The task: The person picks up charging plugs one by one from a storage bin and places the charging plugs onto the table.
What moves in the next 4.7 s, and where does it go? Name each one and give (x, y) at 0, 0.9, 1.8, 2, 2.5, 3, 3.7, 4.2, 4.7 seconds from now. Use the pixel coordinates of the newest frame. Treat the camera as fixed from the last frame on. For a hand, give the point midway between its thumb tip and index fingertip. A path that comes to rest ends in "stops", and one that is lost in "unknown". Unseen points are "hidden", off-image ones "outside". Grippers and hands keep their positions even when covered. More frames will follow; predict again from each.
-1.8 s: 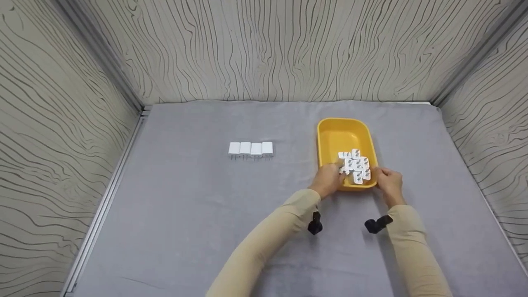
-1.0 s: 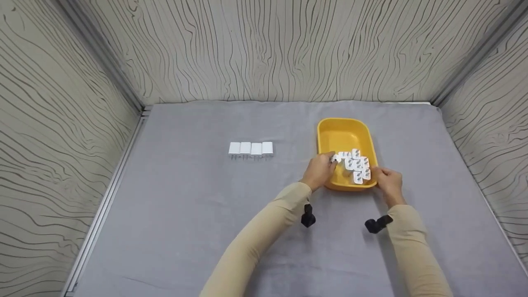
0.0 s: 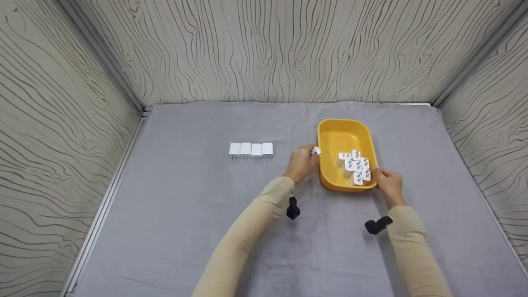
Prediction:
white charging plug: (316, 151) (296, 152) (283, 147) (282, 145) (280, 146) stops
left hand: (323, 157) (301, 157) (288, 157) (288, 156) (288, 158) (287, 160) (290, 161) (304, 163) (316, 165)

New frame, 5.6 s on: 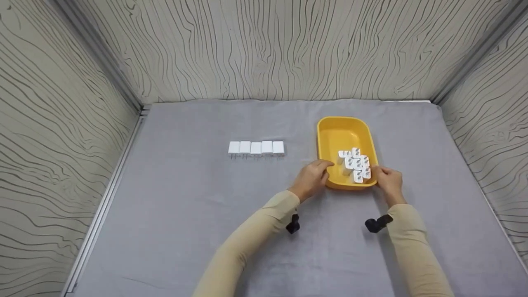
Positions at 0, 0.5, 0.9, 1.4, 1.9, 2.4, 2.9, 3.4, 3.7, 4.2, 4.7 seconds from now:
left hand: (336, 174) (343, 181) (351, 185) (357, 186) stops

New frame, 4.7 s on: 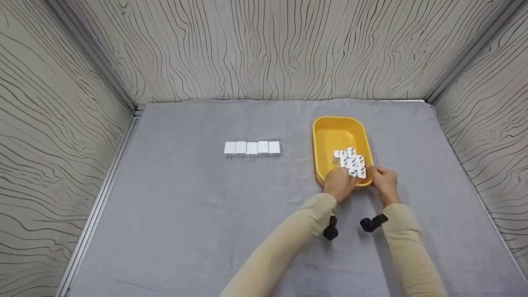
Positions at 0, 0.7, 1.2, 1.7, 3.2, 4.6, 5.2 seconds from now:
white charging plug: (353, 172) (351, 172) (350, 172) (347, 171) (330, 152) (300, 149) (297, 150)
left hand: (356, 186) (357, 183) (356, 183) (353, 183) (338, 159) (306, 156) (302, 156)

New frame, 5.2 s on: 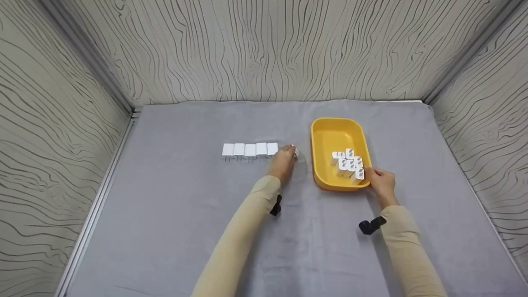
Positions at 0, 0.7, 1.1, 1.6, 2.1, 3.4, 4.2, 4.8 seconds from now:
white charging plug: (295, 152) (289, 148) (286, 146) stops
left hand: (300, 158) (296, 158) (292, 159) (292, 161) (296, 163) (309, 167) (329, 171) (341, 177)

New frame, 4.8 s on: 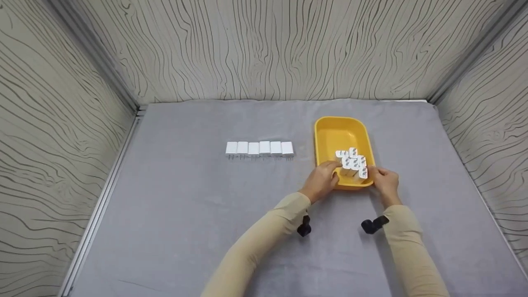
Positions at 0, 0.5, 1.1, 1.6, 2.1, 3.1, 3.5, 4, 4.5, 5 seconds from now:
left hand: (344, 176) (350, 178) (351, 173) (354, 174) stops

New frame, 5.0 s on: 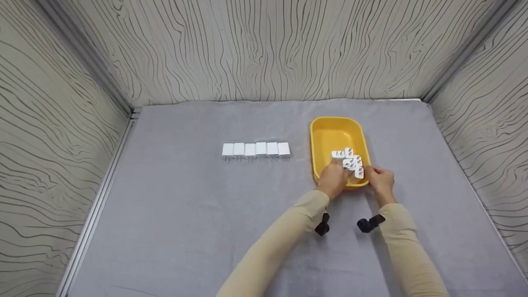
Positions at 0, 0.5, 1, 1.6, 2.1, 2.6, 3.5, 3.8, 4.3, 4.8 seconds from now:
white charging plug: (346, 164) (341, 165) (341, 164) (339, 164) (332, 160) (322, 156) (309, 156) (305, 158) (288, 160) (276, 165)
left hand: (352, 174) (349, 172) (348, 172) (346, 171) (338, 166) (329, 163) (317, 164) (312, 166) (295, 167) (285, 172)

